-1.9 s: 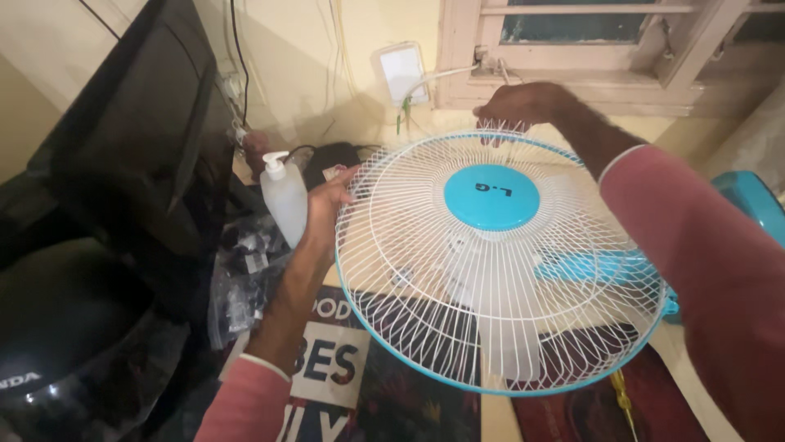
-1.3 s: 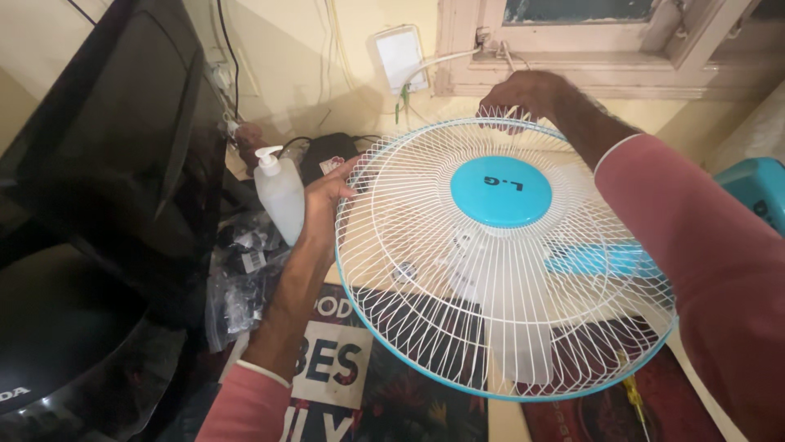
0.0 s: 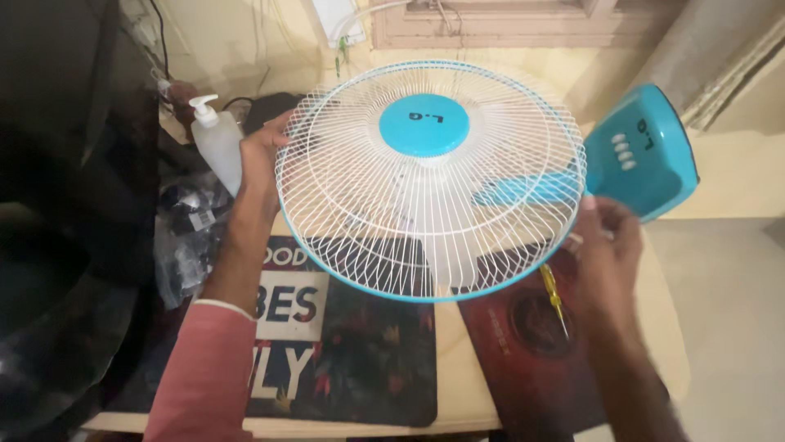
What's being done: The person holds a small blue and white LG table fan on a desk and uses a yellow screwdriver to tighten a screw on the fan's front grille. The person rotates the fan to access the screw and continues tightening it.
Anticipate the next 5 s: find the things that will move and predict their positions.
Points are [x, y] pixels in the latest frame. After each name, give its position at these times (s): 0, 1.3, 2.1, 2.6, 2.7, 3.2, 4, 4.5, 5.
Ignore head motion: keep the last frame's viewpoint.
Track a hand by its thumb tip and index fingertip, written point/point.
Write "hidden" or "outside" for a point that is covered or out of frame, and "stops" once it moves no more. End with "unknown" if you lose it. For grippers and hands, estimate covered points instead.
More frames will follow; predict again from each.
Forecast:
yellow screwdriver: [554, 298] [554, 298] [554, 298] [548, 276] [551, 285] [592, 238] [602, 257] [594, 249] [593, 250]
left hand: [282, 136]/[316, 105] [278, 140]/[307, 111] [281, 142]/[311, 114] [280, 143]/[310, 115] [281, 144]/[308, 115] stops
right hand: [588, 206]/[593, 204] [559, 244]/[529, 239] [502, 285]/[508, 282] [548, 291]/[553, 287] [554, 300]/[569, 291] [590, 265]/[584, 251] [598, 274]/[601, 260] [590, 259]/[593, 249] [591, 254]/[594, 247]

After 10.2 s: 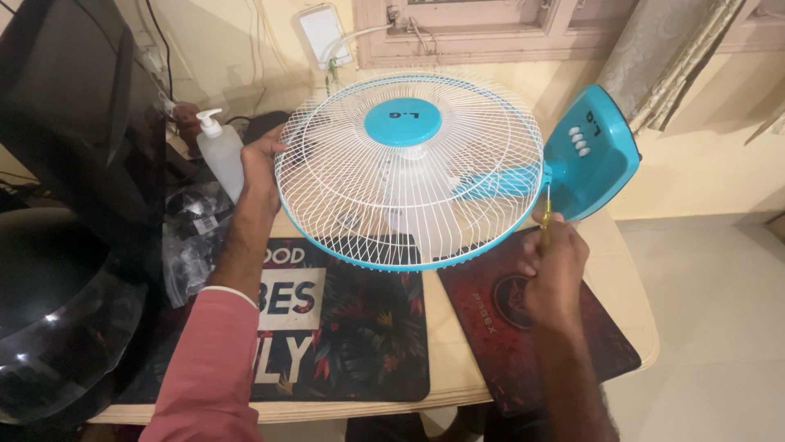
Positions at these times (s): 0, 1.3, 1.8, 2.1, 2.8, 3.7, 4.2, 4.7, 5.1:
yellow screwdriver: [546, 222] [593, 202] [591, 183] [592, 180] [582, 139] [582, 137] [615, 120] [646, 103] [673, 153]
left hand: [279, 144]/[301, 120] [280, 143]/[302, 119] [280, 143]/[302, 119] [281, 140]/[296, 119] [278, 139]/[298, 119] [311, 214]/[336, 200] [307, 210]/[337, 200] [303, 183]/[322, 176] [293, 141]/[314, 139]
right hand: [560, 217]/[536, 217] [561, 183]/[557, 194] [549, 173]/[556, 168] [559, 171]/[558, 170] [552, 134]/[544, 147] [554, 137]/[549, 143] [591, 112]/[617, 124] [597, 137]/[609, 131] [610, 177]/[621, 173]

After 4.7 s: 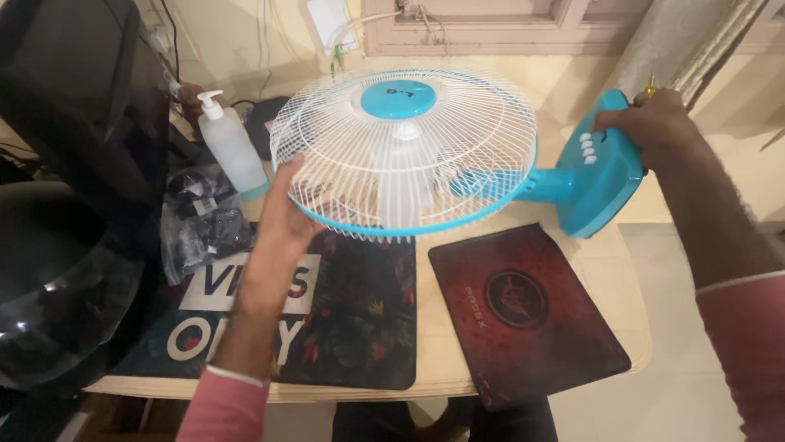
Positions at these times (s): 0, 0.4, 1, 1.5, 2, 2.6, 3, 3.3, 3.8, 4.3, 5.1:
blue and white table fan: [407, 152] [412, 149] [409, 159] [407, 171] [405, 187] [405, 187] [403, 177] [404, 175] stops
yellow screwdriver: [650, 91] [674, 140] [659, 187] [460, 281] [448, 308] [448, 289] [442, 289] [444, 281] stops
left hand: [297, 158]/[318, 154] [291, 117]/[313, 118] [280, 126]/[305, 125] [260, 146]/[303, 142] [339, 244]/[309, 219] [437, 313]/[436, 291] [431, 308]/[429, 288] [435, 301]/[432, 282] [430, 298]/[428, 277] stops
right hand: [599, 125]/[613, 120] [609, 164]/[621, 161] [631, 195]/[636, 167] [463, 260]/[444, 266] [452, 295]/[441, 293] [458, 283]/[447, 279] [509, 241]/[506, 240] [503, 243]/[505, 238] stops

